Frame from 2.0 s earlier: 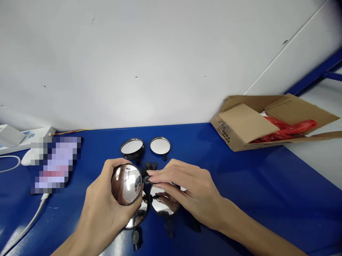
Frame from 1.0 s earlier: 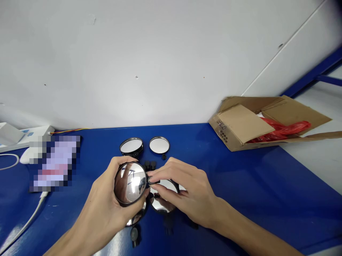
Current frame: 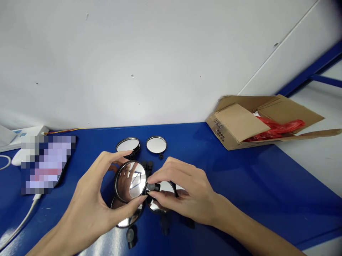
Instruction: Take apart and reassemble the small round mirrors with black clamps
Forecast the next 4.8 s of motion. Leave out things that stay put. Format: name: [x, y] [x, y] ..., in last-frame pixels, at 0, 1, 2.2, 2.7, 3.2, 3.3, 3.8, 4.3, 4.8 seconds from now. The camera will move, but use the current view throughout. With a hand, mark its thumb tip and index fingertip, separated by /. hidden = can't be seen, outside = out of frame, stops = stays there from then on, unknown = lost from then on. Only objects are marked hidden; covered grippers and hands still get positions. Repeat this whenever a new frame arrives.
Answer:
small round mirror with black rim: [131, 181] [130, 186] hidden [127, 207] stops
small round mirror with black rim: [156, 145] [156, 145] [156, 145] [156, 145] [156, 145] [156, 145] [157, 149] [158, 147] [133, 185]
small black clamp: [153, 188] [153, 191] hidden [130, 239] stops
left hand: [140, 188]/[132, 153] [139, 196]/[127, 155] unknown
right hand: [152, 189]/[149, 187] [151, 198]/[149, 194] [164, 175]/[157, 174] [165, 174]/[159, 176] [168, 156]/[161, 155] [168, 157]/[159, 154] [166, 159]/[165, 157] [172, 152]/[174, 151] [157, 179]/[157, 187]

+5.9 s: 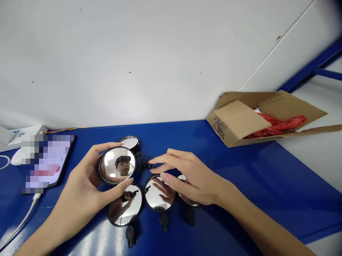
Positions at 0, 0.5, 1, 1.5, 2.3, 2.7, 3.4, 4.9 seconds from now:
small round mirror with black rim: [117, 165] [119, 167] [121, 170] [123, 176] [125, 180] [126, 181] [130, 184] [131, 174]
small black clamp: [151, 166] [167, 156] [164, 156] [154, 169] [154, 174] [154, 175] [155, 175] [146, 194]
left hand: [135, 175]/[120, 146] [137, 183]/[122, 148] [137, 188]/[124, 150] [142, 188]/[129, 155] [144, 192]/[132, 158] [143, 192]/[130, 160] [149, 196]/[134, 162] [138, 189]/[129, 150]
right hand: [162, 175]/[150, 164] [167, 160]/[162, 157] [164, 161]/[162, 159] [155, 173]/[150, 168] [161, 175]/[151, 173] [159, 176]/[150, 172] [156, 177]/[150, 174] [138, 220]/[148, 193]

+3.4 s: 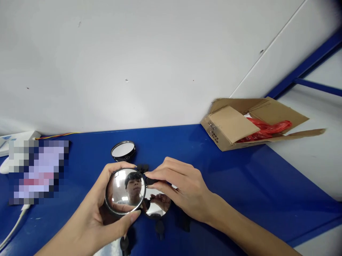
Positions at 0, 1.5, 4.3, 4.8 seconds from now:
small round mirror with black rim: [126, 191] [127, 180] [119, 212] [119, 212]
small black clamp: [151, 181] [142, 201] hidden [121, 245]
left hand: [145, 203]/[130, 167] [134, 196]/[125, 156] [111, 169]/[116, 159] [114, 167]/[110, 155]
right hand: [152, 183]/[146, 180] [133, 228]/[143, 200] unknown

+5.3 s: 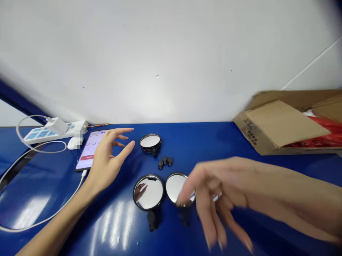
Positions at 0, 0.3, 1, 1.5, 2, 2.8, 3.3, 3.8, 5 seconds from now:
small round mirror with black rim: [150, 141] [150, 141] [150, 141] [150, 141] [151, 140] [145, 135] [141, 140] [145, 174] [148, 165]
small black clamp: [170, 161] [170, 161] [177, 154] [191, 151] [192, 152] hidden hidden hidden [179, 165]
left hand: [134, 142]/[132, 130] [140, 145]/[141, 136] [144, 151]/[148, 145] [148, 151]/[144, 131] [151, 151]/[160, 132] [149, 143]/[153, 123] [148, 148]/[148, 125] [156, 186]/[156, 157] [166, 172]/[154, 149]
right hand: [205, 171]/[186, 193] [186, 152]/[184, 158] [177, 156]/[176, 155] [191, 153]/[186, 151] [194, 155]/[186, 151] [182, 173]/[164, 169] unknown

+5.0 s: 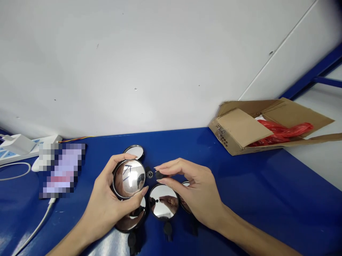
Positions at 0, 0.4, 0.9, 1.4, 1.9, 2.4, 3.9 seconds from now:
small round mirror with black rim: [129, 178] [132, 184] [133, 187] [142, 171] [146, 167] [146, 169] [145, 174]
small black clamp: [159, 175] [156, 183] [156, 186] [163, 174] [167, 171] [167, 172] [160, 195]
left hand: [147, 184]/[135, 160] [150, 192]/[139, 165] [154, 196]/[139, 165] [148, 190]/[138, 153] [139, 174]/[138, 155] [140, 178]/[137, 158] [133, 171]/[135, 158]
right hand: [160, 179]/[161, 177] [157, 187]/[159, 185] [155, 191]/[158, 188] [163, 178]/[164, 176] [165, 174]/[167, 169] [165, 176]/[172, 174] [159, 205]/[160, 190]

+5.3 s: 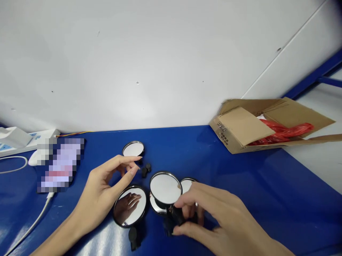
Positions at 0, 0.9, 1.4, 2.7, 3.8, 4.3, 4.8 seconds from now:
small round mirror with black rim: [166, 188] [163, 195] stops
small round mirror with black rim: [133, 149] [133, 149] [133, 149] [133, 149] [136, 150] [138, 152] [133, 172]
small black clamp: [176, 214] [170, 226] stops
small black clamp: [148, 168] [148, 168] [148, 168] [168, 159] [171, 157] [165, 155] [161, 167]
left hand: [136, 169]/[138, 160] [129, 163]/[130, 160] [129, 164]/[132, 158] [130, 160]/[131, 136] [137, 158]/[151, 144] [145, 159]/[142, 136] [147, 171]/[141, 144]
right hand: [174, 230]/[182, 216] [172, 242]/[173, 226] [160, 179]/[159, 183] [167, 160]/[161, 158] [170, 159]/[170, 156] [164, 160]/[162, 156] [160, 170]/[154, 165]

